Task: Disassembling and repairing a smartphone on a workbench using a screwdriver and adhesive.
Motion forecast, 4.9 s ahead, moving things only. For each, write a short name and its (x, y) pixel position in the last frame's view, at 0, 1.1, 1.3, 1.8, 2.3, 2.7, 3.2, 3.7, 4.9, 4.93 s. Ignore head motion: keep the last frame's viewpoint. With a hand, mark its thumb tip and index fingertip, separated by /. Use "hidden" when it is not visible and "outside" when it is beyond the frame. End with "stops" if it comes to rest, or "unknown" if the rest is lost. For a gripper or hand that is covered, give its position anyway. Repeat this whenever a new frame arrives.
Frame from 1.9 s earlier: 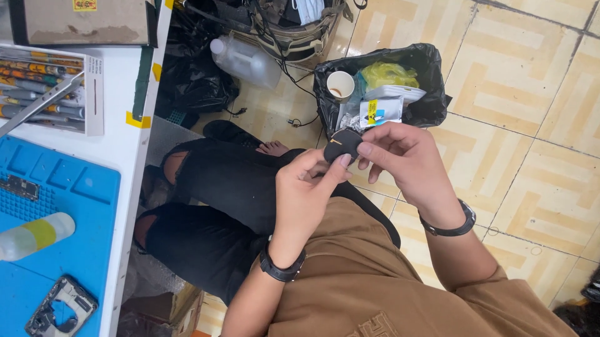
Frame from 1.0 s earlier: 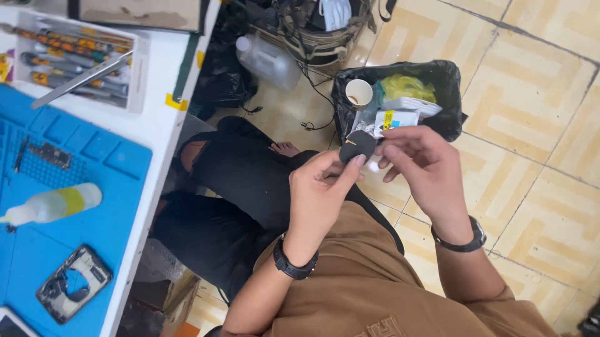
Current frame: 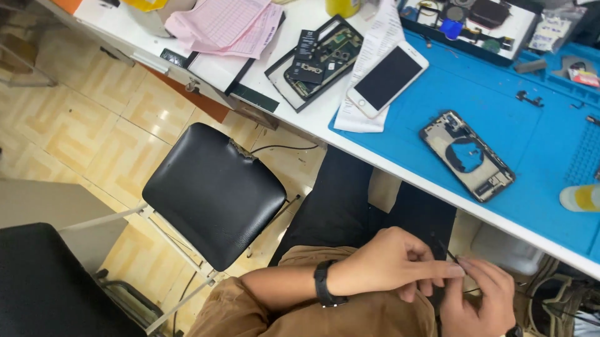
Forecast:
black round wireless charging coil: (448, 255) (332, 140) (331, 140) (320, 138) (323, 138) (320, 135) (288, 47) (320, 45) (340, 32) (338, 33)
left hand: (454, 266)/(433, 285) (309, 169)/(315, 149) (307, 164)/(310, 147) (293, 148)/(293, 141) (299, 149)/(305, 125) (301, 140)/(300, 117) (283, 41)/(288, 6) (321, 28)/(335, 14) (333, 8)/(342, 9) (331, 8)/(340, 9)
right hand: (460, 258)/(461, 260) (359, 154)/(364, 152) (358, 155)/(365, 150) (351, 154)/(357, 145) (344, 152)/(349, 146) (334, 150)/(342, 144) (359, 167)/(353, 154) (355, 223)/(345, 216) (416, 232)/(405, 256) (419, 232)/(408, 257)

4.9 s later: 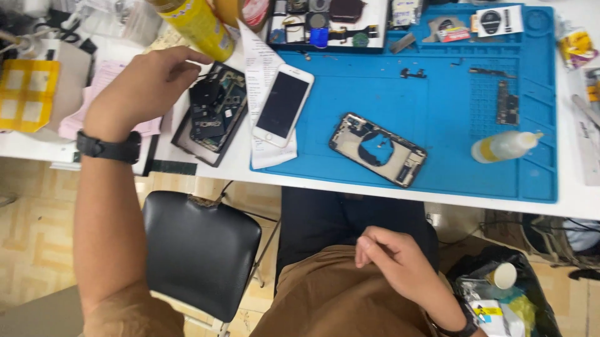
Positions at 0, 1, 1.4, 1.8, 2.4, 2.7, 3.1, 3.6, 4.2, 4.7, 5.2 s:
black round wireless charging coil: (205, 95) (210, 98) (219, 98) (227, 99) (225, 98) (209, 100) stops
left hand: (193, 71)/(206, 65) (178, 79)/(193, 58) (203, 77)/(204, 59) (211, 79)/(212, 69) (209, 78)/(208, 66) (221, 121)/(170, 70) (220, 142)/(155, 93) (280, 178)/(279, 158) outside outside (180, 244)/(176, 226)
right hand: (361, 238)/(361, 265) (354, 231)/(351, 252) (343, 239)/(340, 257) (339, 243)/(336, 259) (340, 243)/(337, 259) (356, 234)/(351, 253) (356, 231)/(351, 249) (395, 226)/(404, 268) (409, 258)/(408, 241) (341, 189)/(342, 151) unknown

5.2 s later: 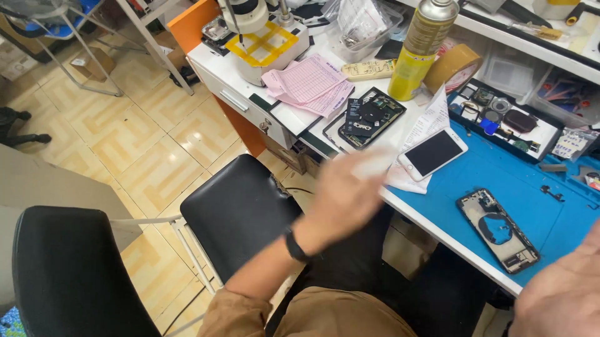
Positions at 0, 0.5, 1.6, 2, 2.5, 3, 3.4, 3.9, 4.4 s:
pink paper slips: (307, 84) (327, 66) outside outside outside hidden hidden hidden hidden
white printed receipt: (424, 129) (424, 129) (424, 129) (424, 129) (424, 129) (424, 129) (424, 129) (424, 129) (421, 150)
white iPhone: (432, 154) (432, 154) (432, 154) (432, 154) (432, 154) (432, 154) (448, 160) (482, 176) (477, 188)
left hand: (376, 184)/(401, 168) (304, 72)/(305, 74) unknown

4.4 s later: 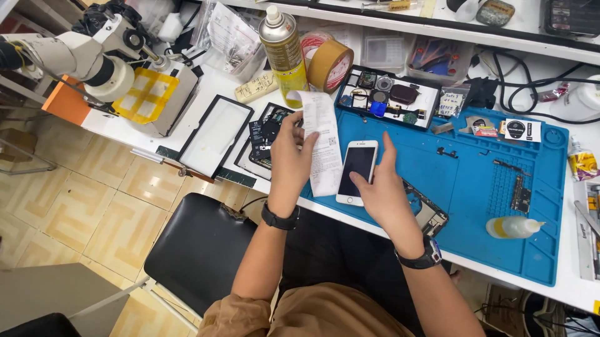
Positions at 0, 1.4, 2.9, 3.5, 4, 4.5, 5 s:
white printed receipt: (321, 142) (357, 200) (395, 109) (383, 118) (385, 118) (386, 121) (388, 123)
white iPhone: (357, 172) hidden (342, 185) stops
left hand: (313, 136)/(300, 116) (344, 214)/(347, 173) (389, 97)/(396, 94) (373, 98)/(380, 76) (374, 96)/(384, 73) (377, 100)/(389, 79) (378, 101)/(391, 79)
right hand: (354, 174)/(386, 135) (383, 162)/(373, 141) (417, 95)/(443, 41) (407, 102)/(430, 57) (407, 104)/(426, 62) (417, 95)/(419, 81) (417, 94)/(422, 85)

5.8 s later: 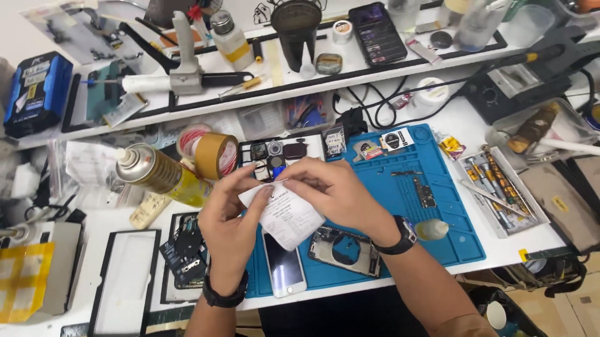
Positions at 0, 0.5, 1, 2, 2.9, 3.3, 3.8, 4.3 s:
white printed receipt: (286, 213) (290, 210) (287, 204) (271, 214) (285, 212) (281, 207) (285, 199) (281, 207)
left hand: (267, 189)/(259, 172) (273, 193)/(269, 177) (269, 193)/(267, 177) (275, 204)/(264, 183) (274, 198)/(277, 186) (271, 196)/(273, 187) (267, 191)/(270, 181) (264, 194)/(268, 188)
right hand: (288, 180)/(276, 175) (291, 182)/(283, 175) (291, 185)/(282, 171) (287, 192)/(280, 183) (286, 188)/(282, 184) stops

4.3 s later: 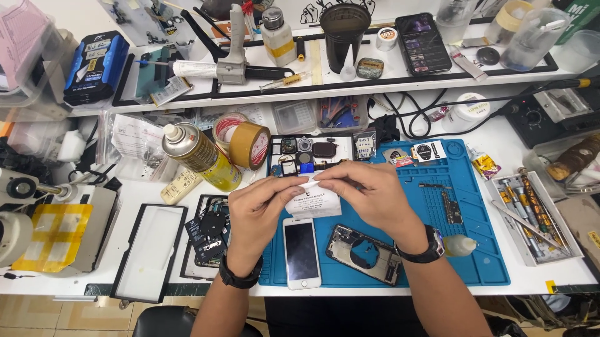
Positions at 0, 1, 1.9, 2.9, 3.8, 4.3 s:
white printed receipt: (314, 198) (311, 199) (317, 190) stops
left hand: (299, 183)/(304, 178) (302, 183)/(304, 173) (303, 185)/(305, 173) (302, 184)/(301, 170) (302, 185)/(308, 175) (303, 181)/(305, 163)
right hand: (321, 180)/(316, 176) (321, 183)/(312, 173) (323, 177)/(314, 171) (320, 179)/(312, 173) (323, 175)/(313, 166) (322, 176)/(319, 154)

